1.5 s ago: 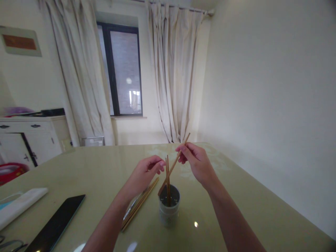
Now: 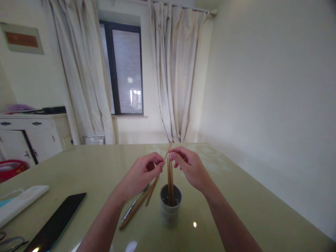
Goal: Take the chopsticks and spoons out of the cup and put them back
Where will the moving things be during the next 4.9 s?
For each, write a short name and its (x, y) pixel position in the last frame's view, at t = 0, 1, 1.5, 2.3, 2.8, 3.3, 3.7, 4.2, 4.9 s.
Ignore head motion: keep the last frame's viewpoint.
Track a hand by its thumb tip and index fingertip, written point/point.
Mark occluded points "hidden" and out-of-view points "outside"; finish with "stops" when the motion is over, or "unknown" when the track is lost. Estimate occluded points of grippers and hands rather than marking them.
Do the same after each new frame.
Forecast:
wooden chopstick: (159, 174) (174, 180) hidden hidden hidden hidden hidden hidden hidden
wooden chopstick: hidden hidden (150, 177) (179, 172) (176, 178) (177, 179) hidden hidden hidden
wooden chopstick: hidden hidden (141, 197) (146, 190) (144, 200) (155, 166) (168, 167) (174, 170) hidden
left hand: (163, 164)/(163, 168) (142, 199)/(146, 194) (153, 173)/(150, 176) (143, 192)/(146, 192) (145, 187)/(146, 189) (160, 159)/(158, 163) (174, 164)/(172, 166) (141, 178)/(141, 180) (139, 184)/(139, 183)
right hand: (172, 153)/(169, 157) (173, 165)/(175, 174) (174, 155)/(176, 166) (180, 157)/(180, 165) (176, 166)/(179, 175) (177, 166)/(183, 177) (177, 151)/(176, 153) (179, 152)/(177, 153) (168, 165)/(170, 175)

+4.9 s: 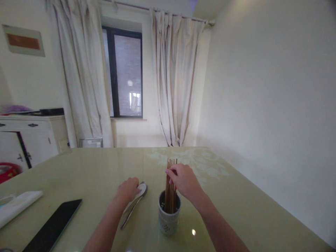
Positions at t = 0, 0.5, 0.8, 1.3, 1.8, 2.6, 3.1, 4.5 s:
white ceramic spoon: (139, 192) (159, 174) (170, 180) (171, 195) (170, 204) stops
large metal spoon: (123, 211) (123, 211) (123, 211) (129, 210) (132, 210) (170, 175) (165, 182) (166, 188)
long thin metal spoon: (133, 208) (133, 208) (133, 208) (133, 208) (133, 208) (133, 208) (142, 185) (178, 163)
left hand: (137, 189)/(137, 188) (160, 166)/(158, 171) (160, 176)/(160, 178) (142, 193)/(147, 185) (144, 192)/(145, 191) (154, 160)/(153, 165) (139, 188)/(143, 185) (166, 163)/(165, 161)
right hand: (168, 170)/(169, 180) (166, 164)/(167, 162) (173, 166)/(173, 170) (173, 184)/(174, 187) (173, 196)/(174, 199) (169, 165)/(168, 167) (165, 175)/(164, 176) (176, 159)/(176, 155)

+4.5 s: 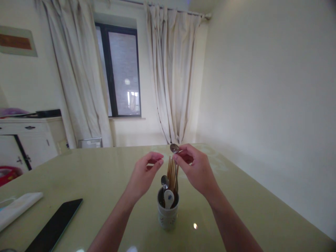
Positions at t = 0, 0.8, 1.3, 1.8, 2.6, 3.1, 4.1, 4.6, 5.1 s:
gray cup: (168, 210) (168, 210) (168, 210) (170, 209) (180, 195) (206, 181) stops
bunch of wooden chopsticks: (172, 176) (172, 176) (172, 176) (171, 178) (180, 168) (208, 158) stops
white ceramic spoon: (169, 199) (169, 199) (169, 199) (170, 197) (180, 184) (207, 172) (210, 172) stops
large metal spoon: (164, 185) (163, 186) (164, 186) (163, 183) (174, 174) (202, 162) (205, 164) stops
long thin metal spoon: (175, 160) (176, 171) (175, 178) (173, 176) (183, 168) (212, 161) (215, 161) stops
left hand: (164, 161)/(164, 159) (166, 172)/(165, 178) (161, 169)/(162, 173) (156, 191)/(159, 182) (161, 194)/(164, 192) (164, 196)/(167, 200) (173, 219)/(173, 215) (170, 221)/(173, 217) (167, 219)/(170, 222)
right hand: (174, 156)/(173, 152) (177, 162)/(177, 164) (179, 172)/(179, 170) (165, 210)/(174, 182) (174, 196)/(180, 182) (201, 179)/(208, 173) (151, 236)/(151, 212) (153, 239)/(153, 212) (152, 240)/(153, 212)

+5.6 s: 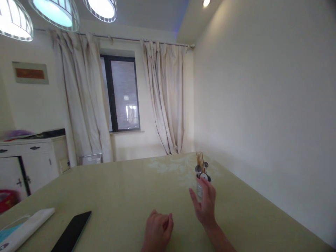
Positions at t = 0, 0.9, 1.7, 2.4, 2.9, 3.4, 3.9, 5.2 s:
gray cup: (202, 188) (197, 192) (170, 213) (163, 222) stops
bunch of wooden chopsticks: (201, 164) (197, 168) (169, 184) (164, 191) (163, 192) stops
white ceramic spoon: (204, 177) (198, 184) (170, 205) (166, 215) stops
large metal spoon: (198, 170) (192, 175) (164, 193) (157, 200) stops
long thin metal spoon: (206, 167) (201, 172) (174, 188) (169, 195) stops
left hand: (172, 214)/(168, 234) (178, 217)/(177, 227) (175, 237)/(169, 193) (166, 180)/(164, 179) (166, 183)/(165, 184) (167, 188)/(167, 191) (167, 190)/(167, 190) (168, 184)/(166, 191)
right hand: (191, 190)/(196, 179) (193, 189)/(200, 184) (164, 223)/(171, 196) (174, 219)/(169, 198) (161, 176)/(160, 178) (163, 176)/(162, 177) (164, 176)/(163, 177) (160, 173)/(159, 173)

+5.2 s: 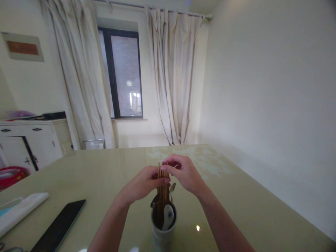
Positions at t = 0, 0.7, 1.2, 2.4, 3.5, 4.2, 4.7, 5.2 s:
bunch of wooden chopsticks: (163, 192) (162, 186) (140, 162) hidden hidden (134, 236) stops
long thin metal spoon: (172, 191) (172, 191) (172, 191) (172, 191) (172, 191) (166, 193) (166, 191) (176, 184)
left hand: (171, 181)/(168, 187) (166, 173)/(166, 183) (146, 162)/(151, 157) (135, 180)/(133, 177) unknown
right hand: (161, 167)/(161, 167) (159, 164)/(151, 161) (196, 159)/(185, 152) (189, 184)/(178, 186) (178, 191)/(168, 194) (173, 210)/(167, 195) (171, 210)/(163, 196) (191, 198)/(177, 182)

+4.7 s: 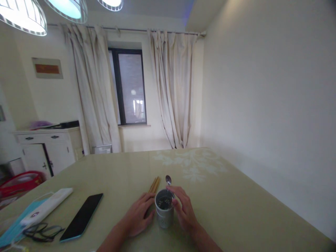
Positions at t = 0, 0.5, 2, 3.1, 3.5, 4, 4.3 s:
large metal spoon: hidden hidden (176, 195) (151, 179) (143, 187) stops
long thin metal spoon: (169, 185) (177, 180) (150, 182) stops
left hand: (154, 211)/(162, 199) (156, 210)/(163, 197) (141, 191)/(143, 195) (145, 189)/(149, 185) (134, 191)/(137, 191) (137, 192)/(138, 193) (138, 191)/(141, 193)
right hand: (173, 199)/(167, 188) (188, 188)/(177, 177) (176, 189)/(178, 192) (174, 187)/(171, 186) (169, 193)/(170, 198) stops

